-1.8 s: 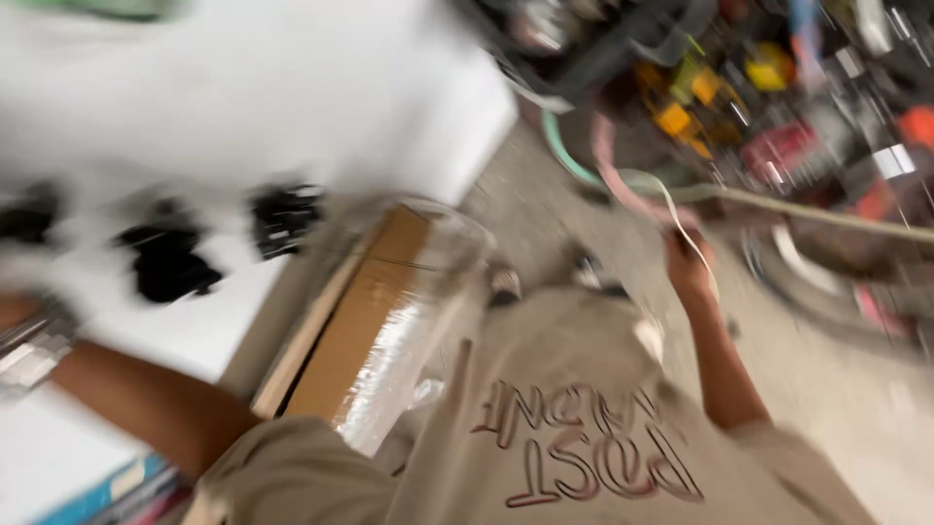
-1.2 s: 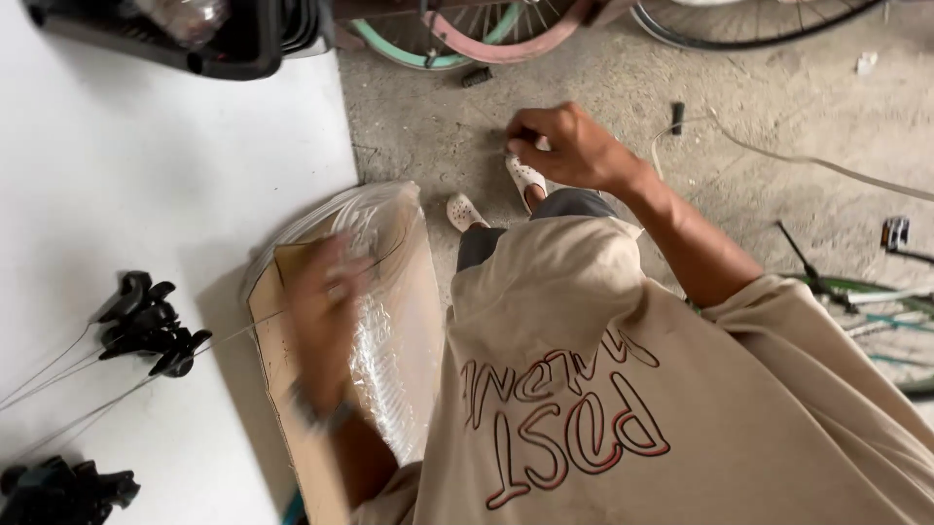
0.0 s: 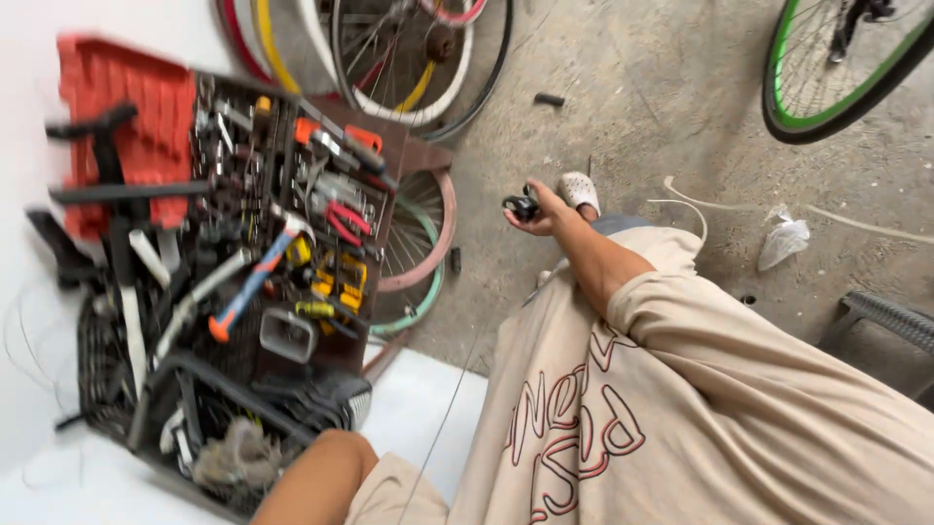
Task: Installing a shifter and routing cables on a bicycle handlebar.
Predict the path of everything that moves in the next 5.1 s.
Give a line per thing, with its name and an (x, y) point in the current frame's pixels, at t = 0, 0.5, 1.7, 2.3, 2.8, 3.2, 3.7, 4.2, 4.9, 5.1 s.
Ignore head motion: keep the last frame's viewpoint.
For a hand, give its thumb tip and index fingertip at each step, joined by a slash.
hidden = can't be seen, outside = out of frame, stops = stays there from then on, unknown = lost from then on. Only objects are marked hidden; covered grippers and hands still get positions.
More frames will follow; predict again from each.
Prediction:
black gear shifter with cable: (521, 206) outside outside outside outside outside outside outside outside outside
right hand: (531, 176)/(520, 203) outside outside outside outside outside outside outside outside outside

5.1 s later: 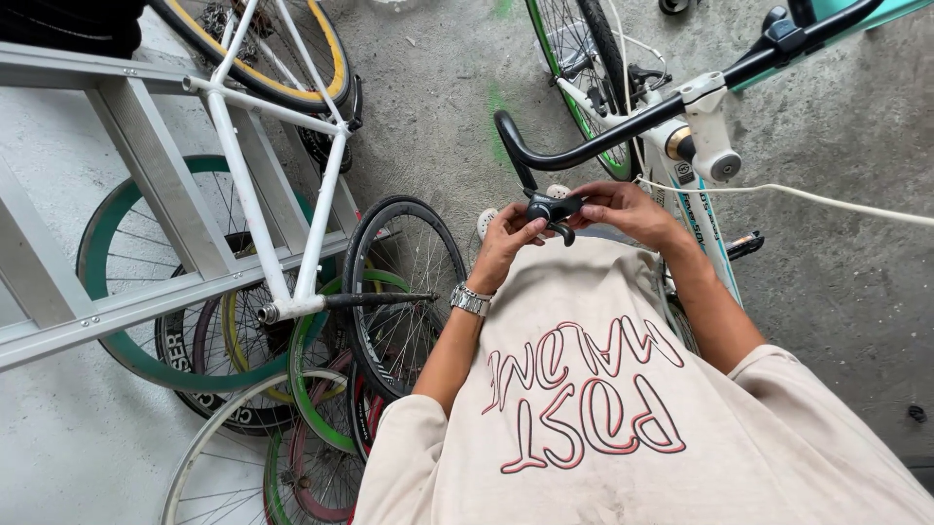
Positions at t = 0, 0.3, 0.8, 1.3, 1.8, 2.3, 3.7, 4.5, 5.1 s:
black gear shifter with cable: (552, 210) (579, 200) (620, 171) (626, 171) (598, 220) (603, 213) (588, 207) (567, 197) (548, 184)
left hand: (544, 219)/(540, 212) (575, 213)/(567, 202) (638, 192)/(619, 187) (647, 189)/(625, 187) (603, 245)/(591, 220) (598, 224)/(595, 199) (589, 194)/(594, 175) (536, 198)/(541, 200) (532, 177)/(539, 182)
right hand: (583, 212)/(569, 194) (614, 190)/(601, 170) (643, 155)/(637, 136) (646, 159)/(640, 133) (635, 204)/(617, 184) (635, 235)/(631, 215) (594, 242)/(597, 228) (575, 194)/(573, 184) (556, 175)/(557, 169)

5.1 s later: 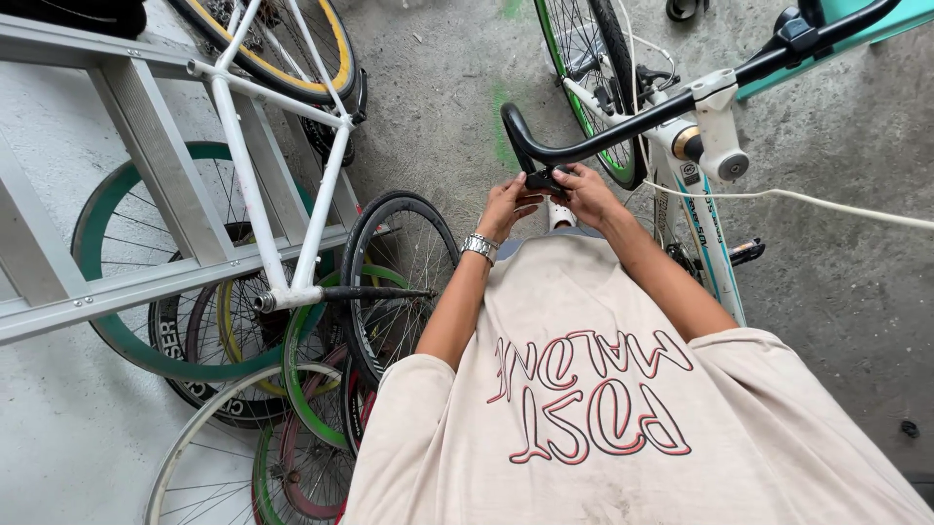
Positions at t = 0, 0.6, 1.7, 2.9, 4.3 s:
black gear shifter with cable: (543, 179) (537, 168) (529, 159) (532, 130) (522, 116)
white bicycle with black drop handlebar: (703, 207) (703, 207) (713, 177) (689, 155) (676, 147)
left hand: (527, 171)/(534, 177) (521, 157)/(529, 164) (519, 155)/(524, 158) (514, 134)/(518, 124) (508, 125)/(512, 111)
right hand: (551, 170)/(553, 164) (541, 161)/(546, 151) (536, 152)/(531, 141) (530, 126)/(525, 112) (524, 123)/(524, 107)

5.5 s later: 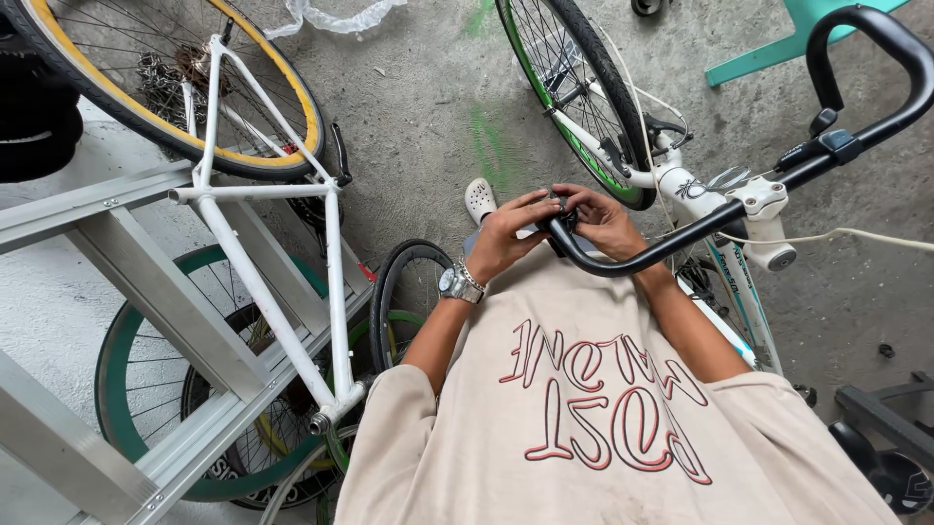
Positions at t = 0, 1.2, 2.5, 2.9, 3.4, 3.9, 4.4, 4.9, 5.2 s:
black gear shifter with cable: (562, 216) (595, 249) (612, 257) (606, 253) (594, 254) (596, 258) (599, 263) (604, 258) (614, 261)
white bicycle with black drop handlebar: (737, 270) (768, 281) (776, 289) (780, 285) (778, 286) (776, 289) (774, 286) (782, 282) (811, 287)
left hand: (553, 234)/(561, 208) (579, 263)/(593, 247) (600, 273)/(611, 254) (604, 281)/(612, 249) (594, 281)/(601, 250) (596, 284)/(599, 253) (597, 290)/(593, 253) (596, 291)/(599, 252) (620, 293)/(621, 248)
right hand: (565, 226)/(566, 211) (588, 274)/(584, 238) (599, 273)/(598, 247) (608, 239)/(599, 235) (583, 224)/(578, 230) (587, 239)/(572, 219) (592, 243)/(582, 240) (602, 246)/(601, 245) (605, 245)/(599, 246)

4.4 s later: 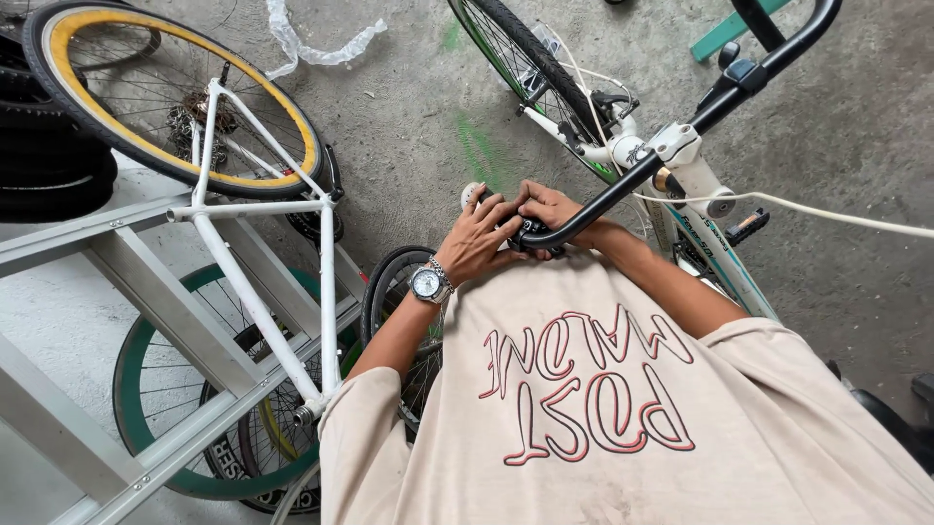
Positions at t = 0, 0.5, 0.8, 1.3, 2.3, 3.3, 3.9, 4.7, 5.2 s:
black gear shifter with cable: (531, 230) (536, 225) (546, 227) (559, 221) (562, 235) (556, 240) (559, 232) (563, 230) (598, 227)
white bicycle with black drop handlebar: (703, 230) (715, 227) (737, 225) (748, 210) (745, 220) (752, 217) (756, 226) (765, 225) (781, 232)
left hand: (530, 257)/(521, 220) (529, 258)/(531, 220) (546, 255)/(546, 211) (551, 234)/(554, 205) (551, 218)/(548, 218) (549, 214)/(549, 217) (540, 209)/(547, 200) (555, 192)/(550, 204) (561, 188)/(558, 199)
right hand: (522, 211)/(514, 210) (533, 213)/(532, 213) (541, 214)/(537, 216) (554, 204)/(547, 203) (565, 214)/(557, 218) (565, 221)/(549, 221) (536, 250)/(548, 211) (543, 242)/(559, 211) (583, 228)/(587, 221)

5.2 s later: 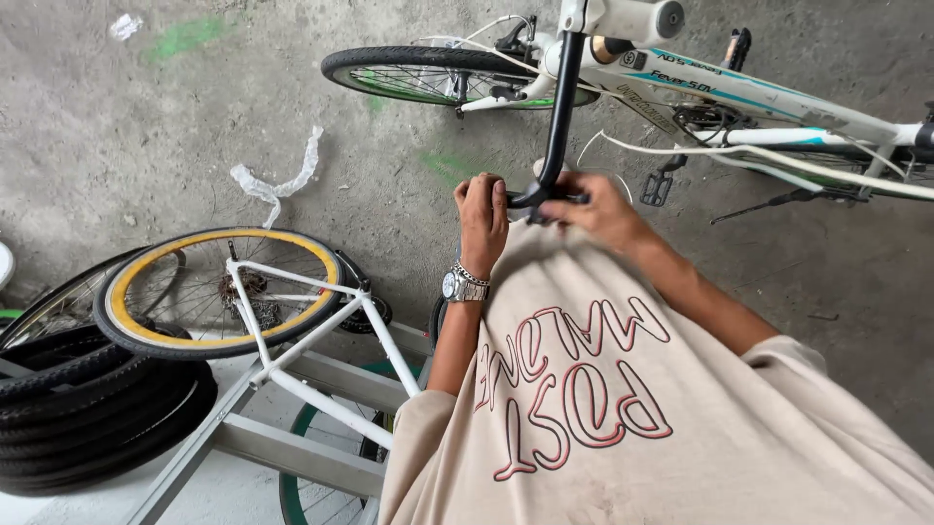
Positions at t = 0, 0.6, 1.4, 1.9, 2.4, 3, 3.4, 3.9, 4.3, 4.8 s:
black gear shifter with cable: (552, 197) (576, 119) (590, 107) (577, 98) (568, 124) (536, 215) (542, 223) (544, 228) (548, 233) (553, 242)
white bicycle with black drop handlebar: (722, 90) (729, 87) (734, 95) (750, 84) (729, 91) (673, 152) (667, 155) (636, 153) stops
left hand: (499, 186)/(504, 195) (495, 184)/(502, 192) (500, 186)/(501, 194) (499, 179)/(508, 197) (495, 190)/(502, 208) (474, 258)/(477, 269) (485, 261)/(488, 266) (480, 262)/(484, 264) (575, 231)/(508, 216) (571, 228)/(513, 219)
right hand: (538, 208)/(540, 197) (592, 105)/(587, 99) (607, 103)/(588, 85) (593, 97)/(584, 82) (583, 129)/(575, 119) (550, 221)/(534, 206) (555, 228)/(532, 210) (536, 227)/(520, 192) (534, 233)/(524, 196) (520, 33)/(571, 71)

